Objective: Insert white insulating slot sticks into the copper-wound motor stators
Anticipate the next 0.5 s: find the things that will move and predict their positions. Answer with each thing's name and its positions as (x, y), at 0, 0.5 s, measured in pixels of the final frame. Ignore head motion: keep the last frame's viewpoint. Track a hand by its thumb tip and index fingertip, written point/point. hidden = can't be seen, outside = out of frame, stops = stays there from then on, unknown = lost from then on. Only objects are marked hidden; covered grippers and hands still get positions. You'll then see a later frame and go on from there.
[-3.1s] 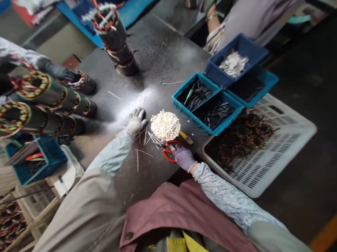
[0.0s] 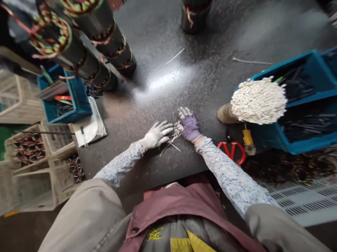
loose white sticks: (173, 137) (150, 172)
left hand: (167, 139)/(171, 130) (171, 155)/(159, 142)
right hand: (177, 123)/(178, 111) (168, 140)/(163, 130)

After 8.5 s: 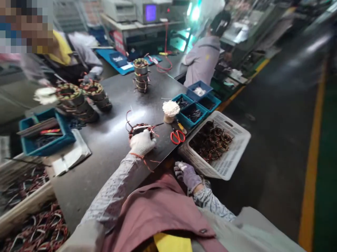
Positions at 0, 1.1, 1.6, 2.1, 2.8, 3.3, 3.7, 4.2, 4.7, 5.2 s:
copper-wound stator with sleeved leads: (141, 134) (145, 135) (142, 137) (140, 142) (137, 142) (138, 144) (138, 141) (139, 140) (139, 141) (135, 142)
short black insulating sleeve: hidden hidden hidden hidden hidden hidden (153, 134) (141, 130) (127, 129) (156, 139)
left hand: (156, 137)/(149, 136) (156, 141)/(150, 136) (157, 140)/(149, 139) (151, 142)/(145, 141) (151, 147)/(142, 143) (153, 148)/(145, 145) (153, 147)/(145, 140) (152, 145)/(146, 140) (152, 145)/(145, 142) (150, 148)/(140, 142)

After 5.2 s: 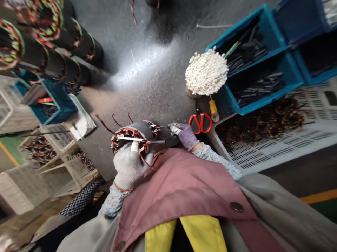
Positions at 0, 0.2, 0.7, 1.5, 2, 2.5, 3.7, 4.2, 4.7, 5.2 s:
copper-wound stator with sleeved leads: (131, 142) (130, 143) (130, 142) (138, 145) (144, 136) (133, 142) (123, 147) (126, 142) (129, 143) (131, 141)
left hand: (150, 151)/(138, 139) (149, 151)/(138, 139) (146, 149)/(138, 143) (158, 154)/(151, 148) (159, 148)/(152, 137) (149, 151)/(144, 138) (146, 150)/(137, 140) (144, 146)/(133, 141) (149, 148)/(138, 138) (150, 150)/(139, 138)
right hand: (169, 127)/(168, 129) (163, 126)/(161, 126) (249, 100)/(246, 95) unknown

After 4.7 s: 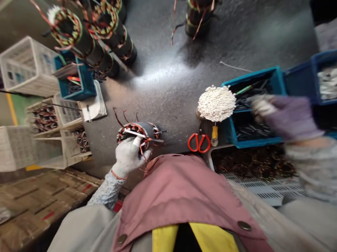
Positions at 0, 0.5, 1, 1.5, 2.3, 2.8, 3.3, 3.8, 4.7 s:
copper-wound stator with sleeved leads: (134, 137) (136, 135) (136, 136) (132, 136) (132, 139) (129, 139) (132, 140) (132, 140) (130, 143)
left hand: (149, 147)/(142, 135) (149, 148)/(144, 135) (149, 150)/(146, 136) (125, 145)/(126, 130) (122, 134)/(122, 122) (132, 133)/(131, 115) (130, 128)/(133, 123) (128, 129)/(132, 125) (137, 165)/(138, 163)
right hand: (245, 105)/(244, 104) (160, 132)/(164, 137) (161, 137)/(156, 132) (168, 126)/(164, 122) (132, 121)/(141, 120) (122, 133)/(127, 129) (148, 144)/(148, 134) (143, 146)/(143, 137) (142, 148)/(140, 138)

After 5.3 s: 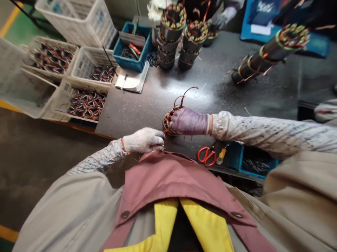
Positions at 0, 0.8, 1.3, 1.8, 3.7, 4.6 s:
copper-wound stator with sleeved leads: (174, 121) (174, 122) (183, 121) (190, 121) (147, 105) (147, 105)
right hand: (177, 124)/(178, 125) (181, 113)/(181, 115) (184, 135)/(185, 125) unknown

